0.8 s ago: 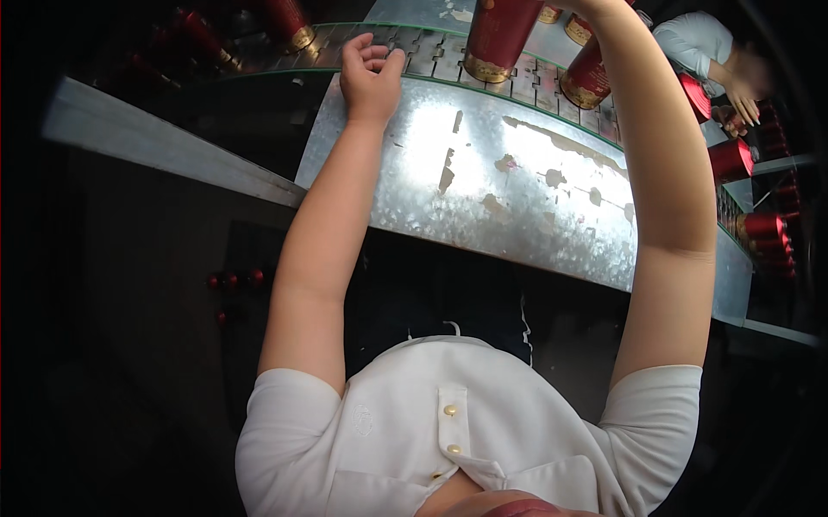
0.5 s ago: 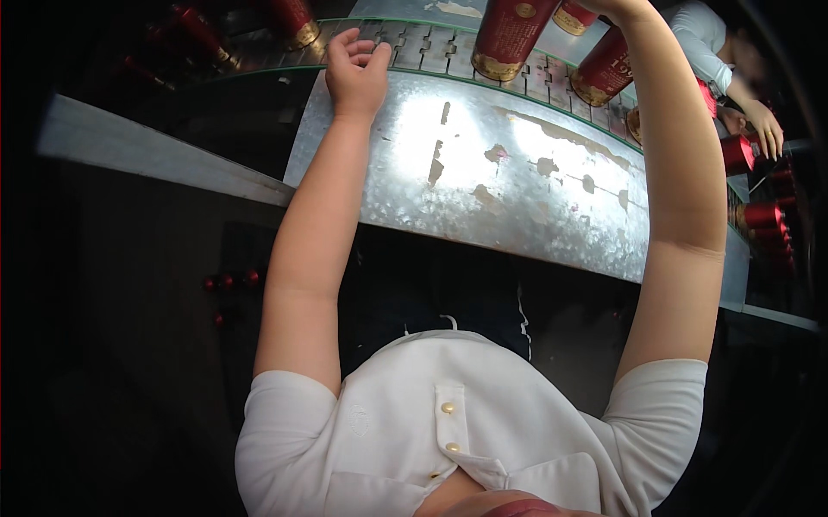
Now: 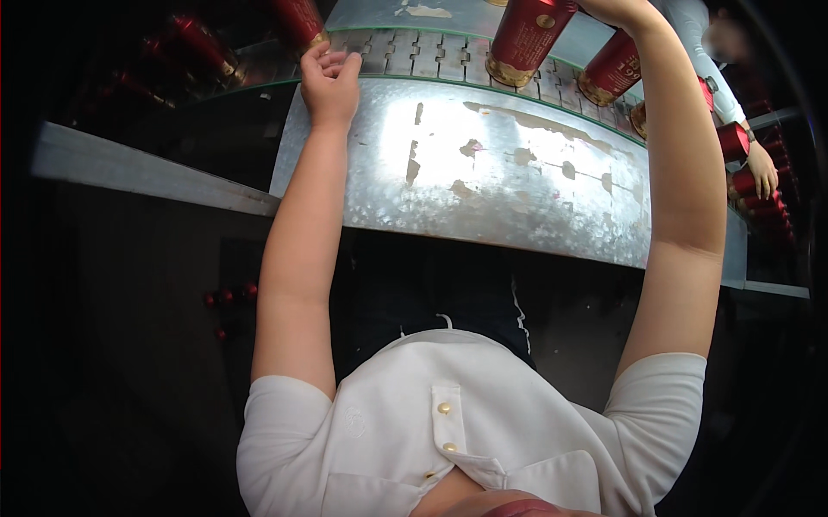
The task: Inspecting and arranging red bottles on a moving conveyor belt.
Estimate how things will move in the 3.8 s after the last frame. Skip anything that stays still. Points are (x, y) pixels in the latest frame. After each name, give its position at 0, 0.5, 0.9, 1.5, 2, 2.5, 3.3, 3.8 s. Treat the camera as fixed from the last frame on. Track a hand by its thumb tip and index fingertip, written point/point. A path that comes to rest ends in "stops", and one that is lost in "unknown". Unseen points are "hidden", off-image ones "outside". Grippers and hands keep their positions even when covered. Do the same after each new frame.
red bottle with gold base: (528, 39) (650, 69) stops
red bottle with gold base: (299, 22) (299, 22) (299, 22) (439, 36) (507, 42) (581, 16) stops
red bottle with gold base: hidden (206, 38) (206, 38) (206, 38) (206, 38) (206, 38) (477, 28) (538, 42)
left hand: (357, 54)/(328, 45) (314, 47)/(301, 42) (317, 50)/(309, 46) (331, 51)/(320, 46) (336, 52)/(324, 47) stops

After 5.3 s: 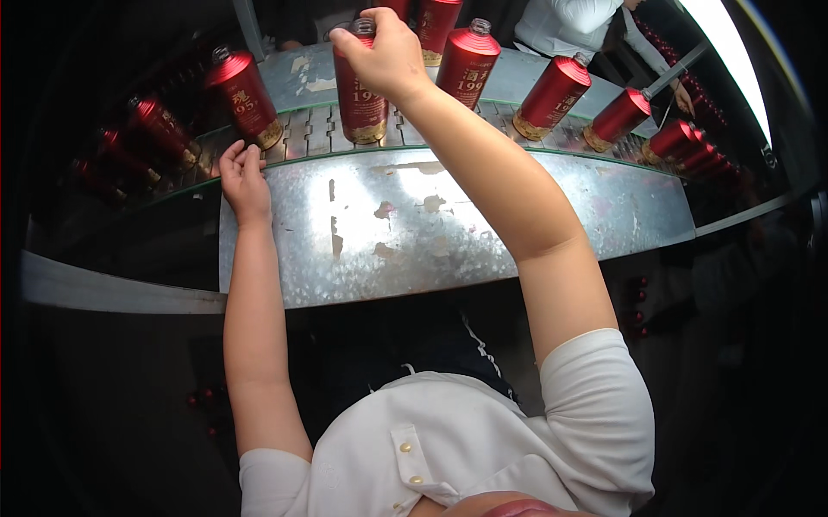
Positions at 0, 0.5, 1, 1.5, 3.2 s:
red bottle with gold base: (362, 88) (384, 110) (384, 110) (384, 110) hidden
left hand: (252, 146)/(243, 140) (252, 144)/(244, 139) (249, 147)/(241, 144) (224, 150)/(217, 148) (252, 108)/(238, 87)
right hand: (328, 37)/(361, 18) outside (292, 76)/(321, 20) (235, 80)/(253, 7) (620, 335)/(713, 252)

